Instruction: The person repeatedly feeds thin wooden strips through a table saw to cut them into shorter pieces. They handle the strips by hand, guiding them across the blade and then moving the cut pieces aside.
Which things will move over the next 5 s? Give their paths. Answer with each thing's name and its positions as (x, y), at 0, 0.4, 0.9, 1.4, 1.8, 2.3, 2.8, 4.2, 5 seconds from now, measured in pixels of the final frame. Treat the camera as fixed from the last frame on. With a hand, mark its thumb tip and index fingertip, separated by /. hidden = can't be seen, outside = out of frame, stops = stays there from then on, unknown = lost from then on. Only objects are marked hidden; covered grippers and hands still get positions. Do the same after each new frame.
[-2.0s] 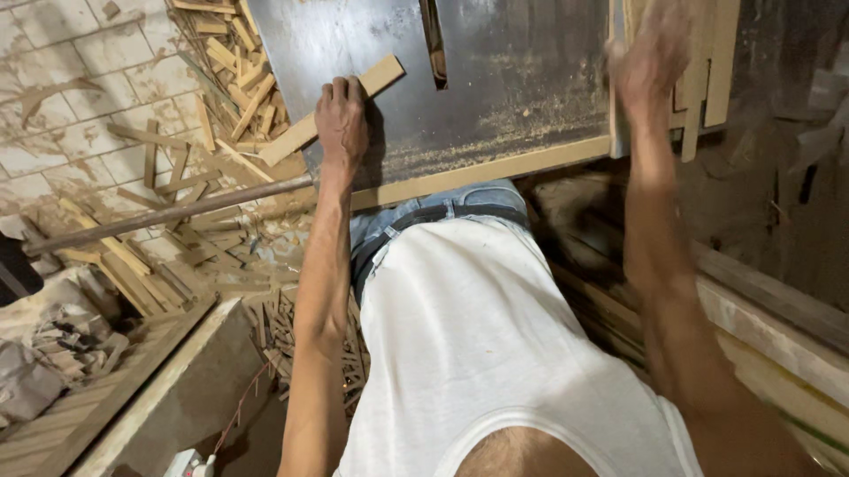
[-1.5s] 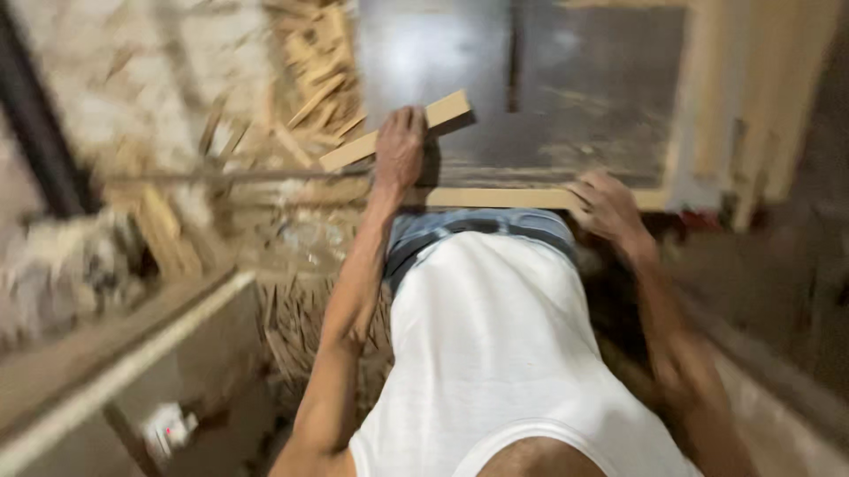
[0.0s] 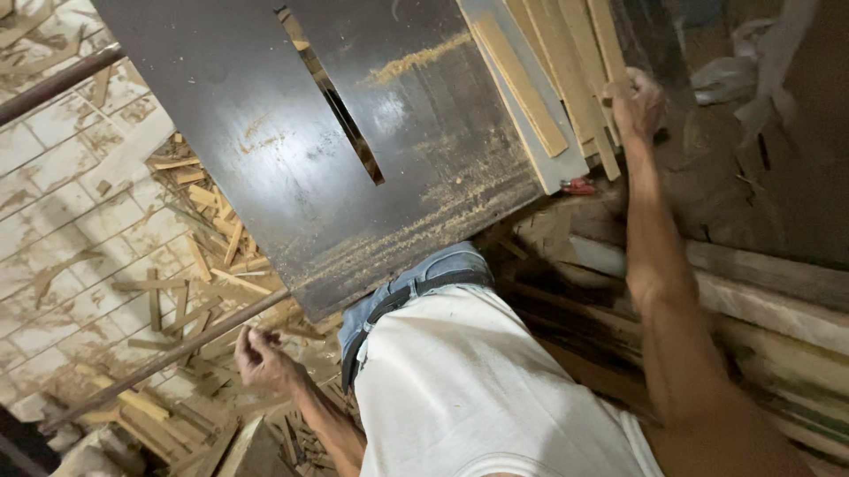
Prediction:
bundle of long wooden strips: (597, 46) (598, 58) (625, 39) (510, 103) (445, 142) (434, 130) (430, 109) (435, 108) (609, 63)
long wooden strip: hidden hidden hidden hidden (571, 77) (572, 70) (558, 47) (511, 84) hidden
left hand: (254, 337)/(250, 329) (284, 310)/(279, 303) (285, 299)/(278, 288) (440, 133)/(450, 133) (487, 147)/(472, 149) (467, 144)/(458, 147) (467, 143)/(459, 147) (475, 142)/(473, 145) (574, 138)/(545, 75)
right hand: (603, 79)/(611, 67) (576, 86)/(597, 65) (605, 67)/(621, 36) (521, 169)/(494, 152) (476, 206)/(470, 193) (574, 133)/(593, 103) (555, 103)/(560, 92) (517, 189)/(510, 165) (644, 24)/outside

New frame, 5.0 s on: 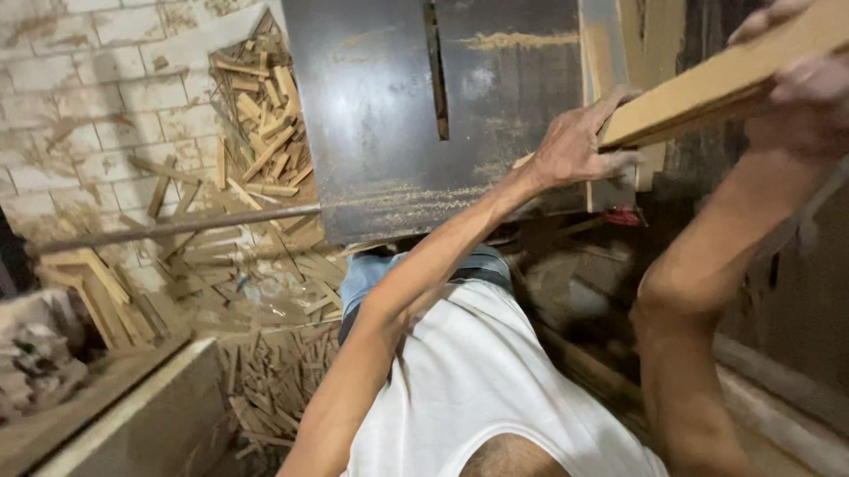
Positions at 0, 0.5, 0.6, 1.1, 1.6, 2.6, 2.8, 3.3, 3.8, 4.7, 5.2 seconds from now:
bundle of long wooden strips: (716, 90) (626, 106) (553, 122) (445, 172) (459, 178) (463, 193) (463, 193) (463, 193) (463, 193) (463, 193) (453, 189)
long wooden strip: hidden hidden hidden hidden hidden (454, 138) (456, 136) (455, 94) (513, 86) hidden hidden
short wooden piece: hidden hidden hidden hidden hidden hidden hidden hidden (364, 100) (330, 140) (202, 299)
left hand: (640, 163)/(637, 94) (534, 161)/(532, 119) (478, 168)/(473, 126) (424, 190)/(422, 156) (401, 174)/(390, 159) (402, 158)/(404, 132) (407, 147)/(408, 126) (402, 105)/(406, 83) (391, 95)/(392, 77) (343, 146)/(338, 120) (191, 283)/(177, 288)
right hand: (756, 71)/(767, 24) (690, 66)/(696, 45) (622, 92)/(629, 84) (498, 224)/(500, 216) (525, 168)/(525, 149) (502, 145)/(505, 115) (496, 139)/(498, 114) (490, 95)/(492, 67) (497, 83)/(497, 58) (548, 146)/(566, 119) (529, 180)/(525, 164)

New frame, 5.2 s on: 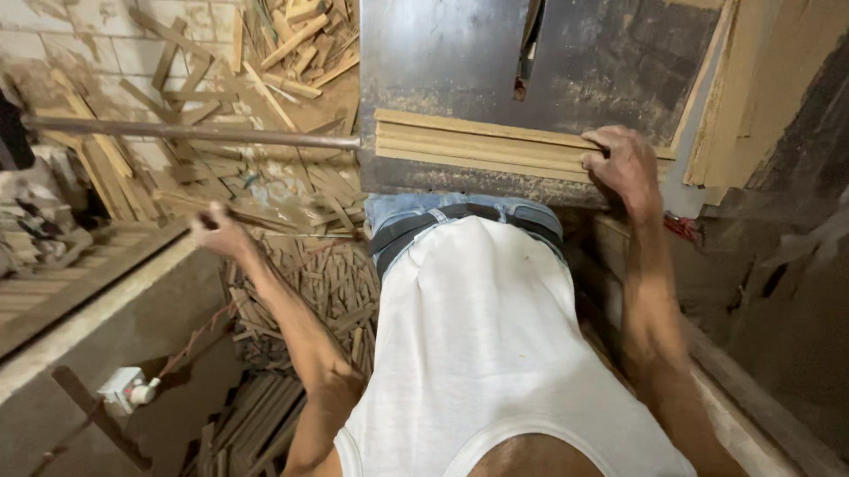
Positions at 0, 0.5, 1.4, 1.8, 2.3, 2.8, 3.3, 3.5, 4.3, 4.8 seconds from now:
bundle of long wooden strips: (504, 150) (506, 150) (519, 160) (519, 160) (519, 160) (519, 160) (519, 160) (519, 160) (510, 154) (515, 137)
short wooden piece: (219, 212) (268, 186) hidden hidden hidden hidden hidden hidden hidden hidden
long wooden strip: hidden hidden (515, 104) (517, 105) (530, 61) (542, 38) (600, 70) (673, 44) hidden hidden
short wooden piece: hidden hidden hidden hidden hidden hidden (419, 40) (400, 65) (287, 243) hidden
left hand: (209, 193)/(193, 196) (256, 168)/(248, 162) (439, 123)/(449, 80) (448, 110)/(455, 80) (447, 63)/(464, 32) (447, 40)/(471, 4) (435, 43)/(441, 22) (409, 64)/(410, 42) (286, 227)/(269, 232) (439, 141)/(436, 112)
right hand: (587, 155)/(588, 136) (587, 164)/(593, 129) (572, 120)/(577, 95) (559, 122)/(572, 90) (558, 75)/(579, 46) (567, 48)/(586, 17) (589, 49)/(607, 19) (661, 62)/(686, 55) (566, 176)/(577, 130) (572, 142)/(567, 131)

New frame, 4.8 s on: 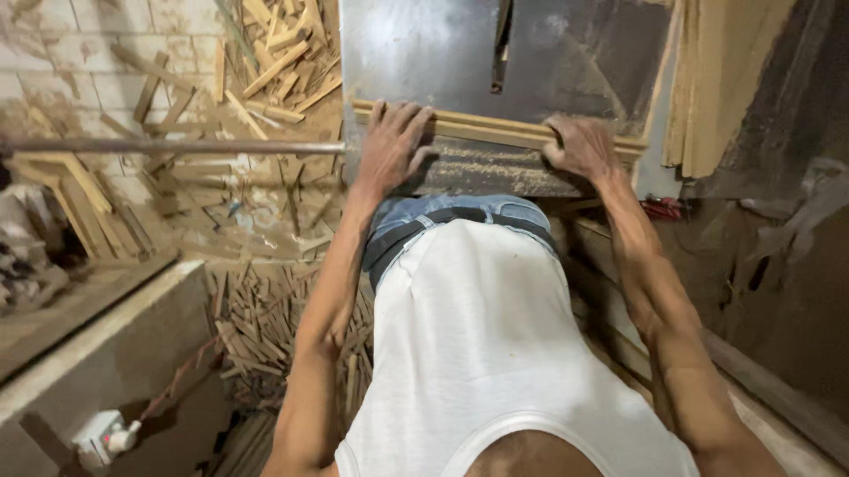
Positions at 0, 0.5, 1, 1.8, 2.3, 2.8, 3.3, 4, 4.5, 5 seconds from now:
bundle of long wooden strips: (497, 130) (503, 109) (502, 99) (508, 93) (512, 88) (520, 49) (530, 11) hidden hidden hidden
short wooden piece: hidden hidden hidden hidden hidden hidden hidden (382, 98) (304, 166) (355, 288)
stack of short wooden pieces: (696, 86) (696, 86) (696, 86) (696, 86) (696, 86) (696, 86) (696, 86) (696, 86) (705, 64) (703, 85)
left hand: (424, 141)/(419, 113) (443, 148)/(440, 91) (433, 144)/(432, 123) (441, 103)/(448, 85) (448, 100)/(455, 76) (451, 55)/(460, 29) (452, 25)/outside (403, 100)/(407, 74) (315, 172)/(294, 161) (329, 264)/(332, 275)
right hand: (552, 139)/(546, 130) (533, 153)/(544, 91) (550, 146)/(546, 130) (564, 106)/(554, 88) (535, 104)/(544, 78) (531, 56)/(548, 35) (532, 34)/(553, 1) (550, 97)/(558, 88) (673, 89)/(728, 51) (674, 73)/(719, 41)

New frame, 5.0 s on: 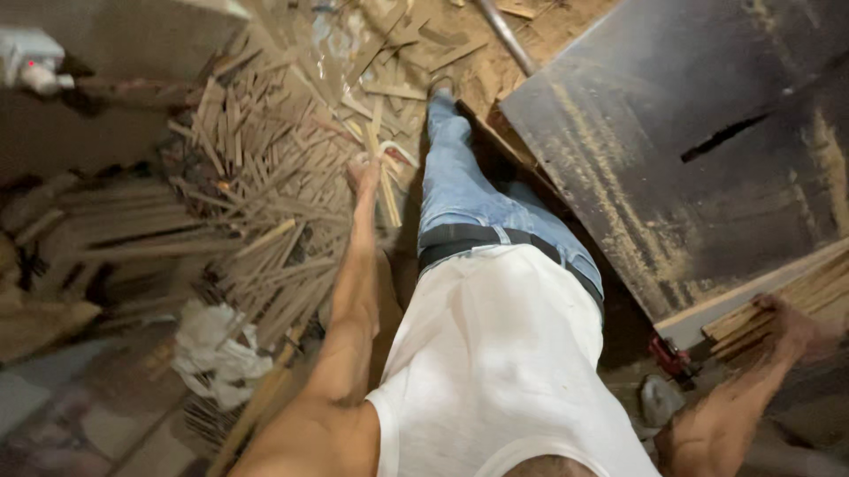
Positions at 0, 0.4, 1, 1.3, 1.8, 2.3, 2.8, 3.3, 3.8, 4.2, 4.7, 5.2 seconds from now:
short wooden piece: (382, 179) (376, 162) hidden hidden hidden hidden hidden hidden hidden hidden hidden hidden
stack of short wooden pieces: (783, 305) (793, 296) (764, 182) (409, 33) outside hidden hidden hidden hidden hidden hidden hidden
bundle of long wooden strips: hidden hidden hidden hidden hidden (843, 310) outside (817, 313) (812, 314) (834, 263) (703, 193) (620, 140)
left hand: (384, 139)/(374, 150) (384, 105)/(373, 121) (522, 144)/(527, 110) (476, 109)/(471, 88) outside (435, 108)/(432, 105) (437, 115)/(433, 113) (410, 120)/(405, 114) (445, 85)/(442, 78) (668, 169)/(668, 157) (633, 200)/(651, 179) (568, 102)/(594, 90)
right hand: (765, 277)/(813, 287) (764, 287)/(795, 295) (724, 203)/(750, 184) (423, 76)/(432, 31) (427, 72)/(440, 30) (713, 298)/(720, 294) (770, 277)/(791, 289) (726, 309)/(767, 333) (731, 315)/(745, 322) (709, 278)/(722, 259) (616, 228)/(623, 213) (625, 208)/(649, 192)

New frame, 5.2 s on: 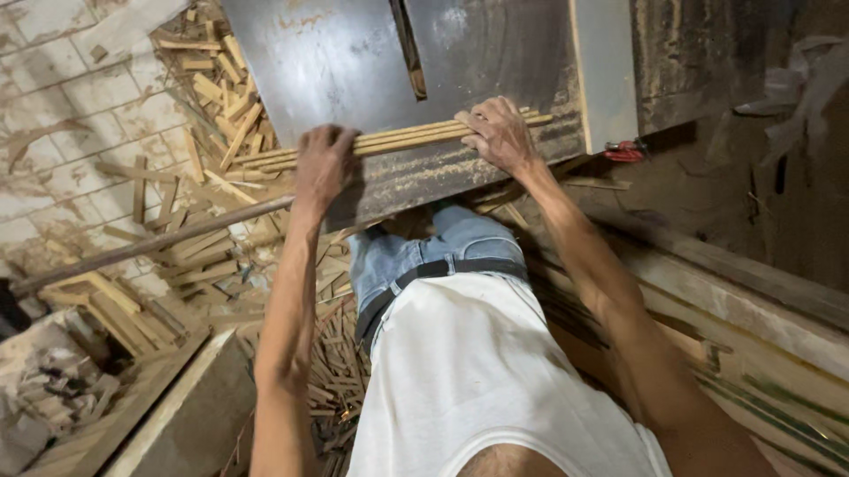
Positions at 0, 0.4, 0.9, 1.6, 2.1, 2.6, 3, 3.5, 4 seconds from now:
bundle of long wooden strips: (391, 140) (447, 130) (434, 120) (436, 78) (436, 76) (428, 74) (427, 45) (420, 15) (495, 34)
left hand: (354, 159)/(352, 136) (355, 177)/(321, 147) (347, 154)/(338, 141) (368, 122)/(363, 88) (389, 106)/(382, 79) (382, 115)/(376, 82) (373, 82)/(371, 50) (364, 49)/(363, 16) (332, 78)/(329, 53)
right hand: (466, 137)/(458, 114) (508, 128)/(496, 104) (487, 123)/(484, 99) (491, 75)/(483, 62) (488, 82)/(483, 52) (460, 79)/(464, 45) (462, 55)/(461, 24) (451, 26)/outside (478, 33)/(464, 29)

